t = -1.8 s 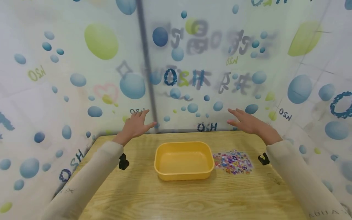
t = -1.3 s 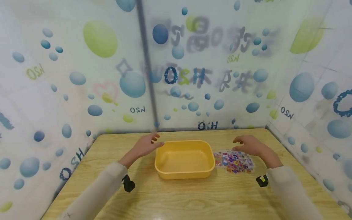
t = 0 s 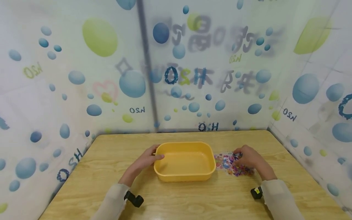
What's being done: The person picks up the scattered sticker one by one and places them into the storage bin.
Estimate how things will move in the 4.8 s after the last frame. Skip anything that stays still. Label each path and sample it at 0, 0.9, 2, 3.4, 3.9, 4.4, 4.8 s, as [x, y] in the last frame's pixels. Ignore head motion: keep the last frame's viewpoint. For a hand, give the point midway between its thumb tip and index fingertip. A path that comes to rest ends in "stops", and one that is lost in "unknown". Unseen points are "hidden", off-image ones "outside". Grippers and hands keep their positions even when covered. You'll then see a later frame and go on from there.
clear sticker sheet with purple cartoon figure: [233, 164] [233, 164] [234, 161] [237, 158] [238, 152] [237, 148] [236, 144]
right hand: [231, 159] [234, 157] [239, 158] [245, 152] [246, 146] [245, 143] [244, 140]

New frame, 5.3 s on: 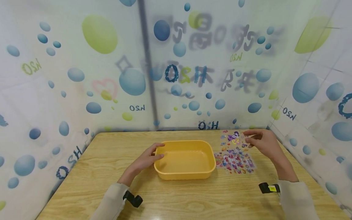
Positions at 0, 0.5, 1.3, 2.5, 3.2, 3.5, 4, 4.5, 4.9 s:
clear sticker sheet with purple cartoon figure: [233, 141] [230, 141] [225, 143] [219, 146] [210, 148] [203, 148] [196, 151] [190, 154] [186, 156]
right hand: [242, 137] [238, 136] [234, 138] [226, 140] [217, 140] [210, 141] [199, 142] [190, 146] [186, 146]

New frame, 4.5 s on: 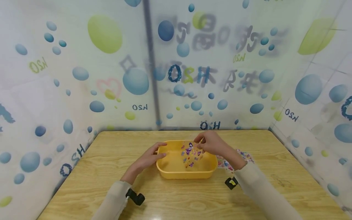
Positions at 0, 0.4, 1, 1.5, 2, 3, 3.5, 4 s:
clear sticker sheet with purple cartoon figure: [192, 154] [189, 155] [188, 156] [185, 157] [183, 160] [186, 163] stops
right hand: [193, 145] [189, 145] [185, 144] [184, 145] [186, 149] [189, 156] [191, 159] [193, 160]

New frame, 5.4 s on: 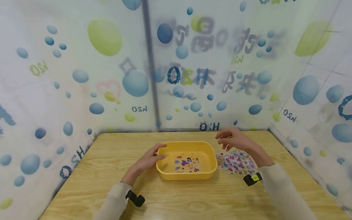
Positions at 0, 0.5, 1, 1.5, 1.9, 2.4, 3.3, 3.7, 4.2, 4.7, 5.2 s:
right hand: [214, 141] [228, 144] [236, 146] [243, 150] [245, 155] [243, 158] stops

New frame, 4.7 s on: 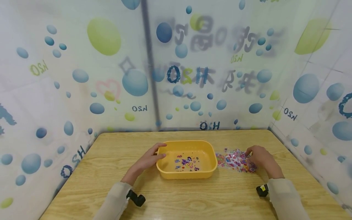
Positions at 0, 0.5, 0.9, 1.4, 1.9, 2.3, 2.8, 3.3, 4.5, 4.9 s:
clear sticker sheet with small pastel stickers: [237, 160] [237, 160] [235, 158] [239, 156] [239, 152] [238, 147] [237, 143] [237, 141] stops
right hand: [245, 158] [244, 158] [244, 158] [244, 154] [245, 150] [244, 146] [244, 142] [246, 139] [244, 138] [243, 137]

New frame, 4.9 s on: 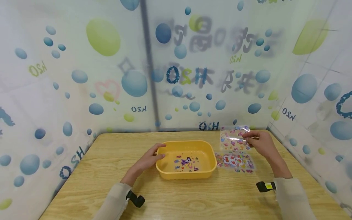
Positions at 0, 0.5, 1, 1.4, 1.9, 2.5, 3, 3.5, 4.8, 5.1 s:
clear sticker sheet with small pastel stickers: [234, 139] [234, 138] [233, 138] [232, 138] [232, 138] [229, 139] [224, 139] [220, 140] [203, 145] [197, 147]
right hand: [242, 137] [242, 137] [241, 137] [240, 137] [239, 137] [236, 137] [232, 137] [228, 138] [206, 139] [200, 139]

